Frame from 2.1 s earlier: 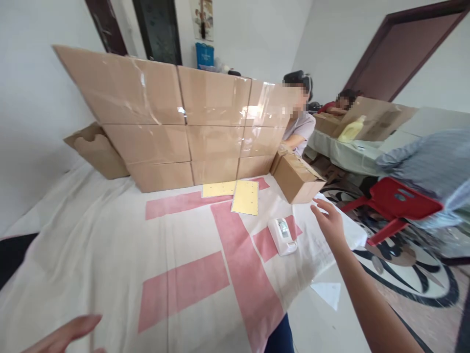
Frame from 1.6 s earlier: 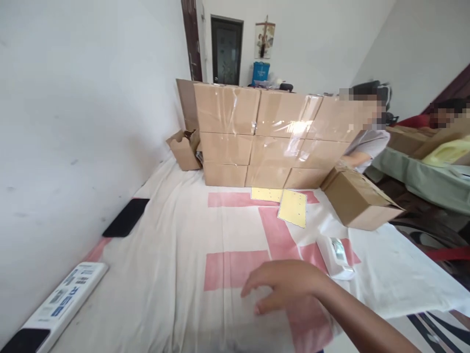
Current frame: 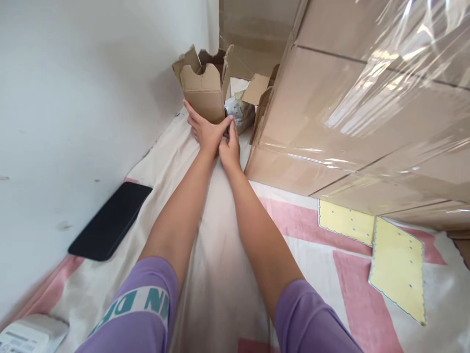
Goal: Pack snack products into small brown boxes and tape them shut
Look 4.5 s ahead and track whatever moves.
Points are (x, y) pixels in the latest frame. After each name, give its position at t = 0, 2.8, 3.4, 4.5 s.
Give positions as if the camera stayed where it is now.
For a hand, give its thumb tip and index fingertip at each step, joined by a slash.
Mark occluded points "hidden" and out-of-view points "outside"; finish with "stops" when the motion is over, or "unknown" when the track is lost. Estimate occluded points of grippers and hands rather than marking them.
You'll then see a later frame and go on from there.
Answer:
small brown cardboard box: (204, 88) outside hidden outside
silvery white snack packets: (239, 112) outside hidden outside
left hand: (229, 121)/(184, 102) (261, 286)/(254, 322) unknown
right hand: (224, 140)/(231, 118) outside unknown

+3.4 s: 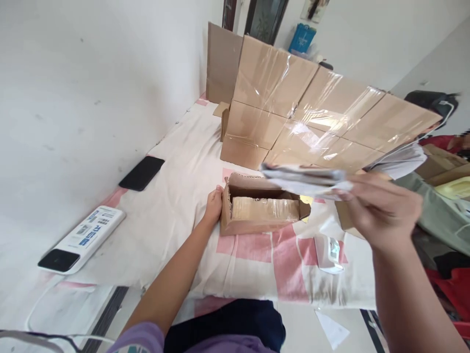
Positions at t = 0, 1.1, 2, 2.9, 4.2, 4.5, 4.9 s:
small brown cardboard box: hidden (261, 207) (259, 207) (250, 210) (248, 219) stops
silvery white snack packets: (303, 179) (257, 197) hidden (260, 214) hidden hidden hidden
right hand: (336, 192)/(328, 184) (271, 190)/(270, 200) (277, 213)/(270, 208) (289, 222)/(291, 205) (294, 231)/(285, 224) stops

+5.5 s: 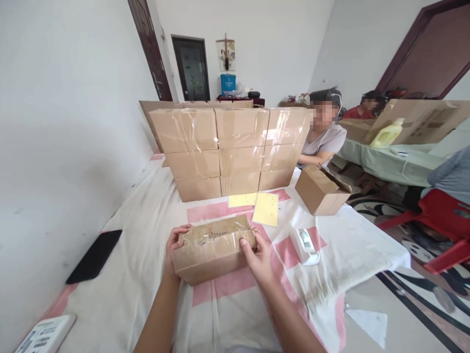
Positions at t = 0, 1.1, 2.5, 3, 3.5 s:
left hand: (183, 239)/(184, 233) (235, 277)/(244, 268) (315, 257)/(307, 232) (315, 257)/(307, 232) (312, 256)/(308, 245)
right hand: (242, 239)/(244, 247) (289, 238)/(284, 231) (318, 241)/(311, 249) (321, 240)/(310, 248) (320, 239)/(308, 245)

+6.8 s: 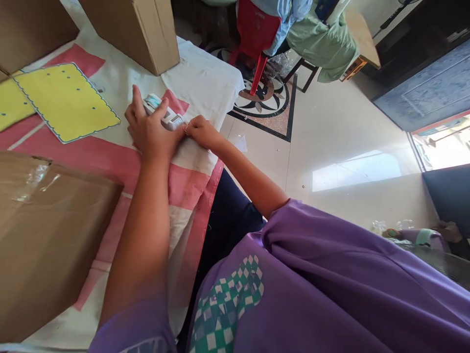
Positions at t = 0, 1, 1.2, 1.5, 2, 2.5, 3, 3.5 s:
small brown cardboard box: (48, 240) (48, 240) (48, 240) (48, 240) (48, 240) (27, 253) (22, 251) (39, 250)
strip of clear tape: hidden (195, 130) (192, 134) (182, 145) (104, 215) outside outside outside
left hand: (186, 130)/(170, 102) (181, 124)/(158, 96) (172, 109)/(155, 87) (186, 144)/(182, 137) (69, 256)/(89, 243) outside outside outside
right hand: (184, 127)/(193, 137) (199, 123)/(204, 133) (198, 128)/(202, 138) (187, 165)/(183, 159) (112, 201)/(105, 204) outside outside outside

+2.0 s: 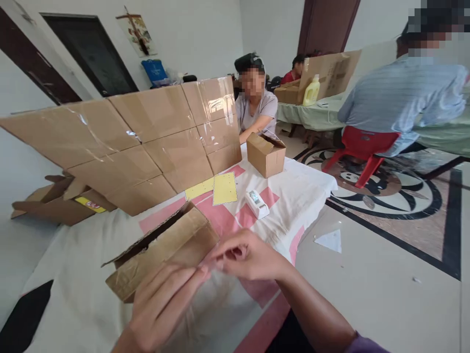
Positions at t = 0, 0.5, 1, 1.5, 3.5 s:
small brown cardboard box: (162, 250) (170, 247) (172, 241) (174, 243) (244, 149)
strip of clear tape: (211, 263) (177, 216) (189, 216) (194, 215) hidden
left hand: (193, 274)/(202, 274) (170, 217)/(171, 219) (181, 215)/(184, 218) (191, 219)/(192, 218) (201, 231)/(203, 231)
right hand: (217, 258)/(213, 256) (188, 205)/(185, 214) (195, 217)/(186, 203) (194, 214)/(191, 193) (238, 146)/(255, 124)

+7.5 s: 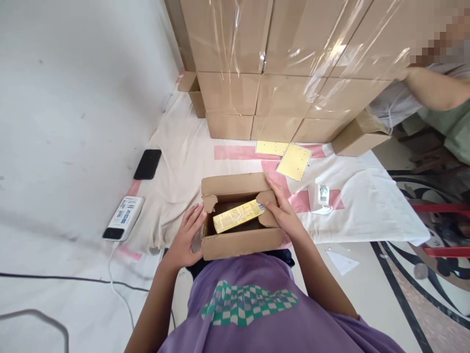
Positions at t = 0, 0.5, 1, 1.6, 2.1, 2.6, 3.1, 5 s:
small brown cardboard box: (241, 218) (246, 215) (241, 195) (241, 195) (241, 195) (241, 195) (241, 195) (420, 239)
strip of clear tape: hidden hidden hidden hidden (334, 216) (315, 222) (272, 219) hidden
left hand: (209, 241)/(207, 213) (213, 220)/(220, 207) (267, 226)/(273, 201) (324, 211)/(324, 183) (337, 205)/(330, 182) (325, 229)/(316, 206) (275, 223)/(272, 221) (222, 152)/(217, 141)
right hand: (265, 201)/(267, 177) (285, 221)/(273, 206) (341, 198)/(332, 201) (332, 203)/(339, 214) (337, 222)/(338, 230) (322, 219)/(315, 225) (278, 221)/(269, 225) (465, 281)/outside

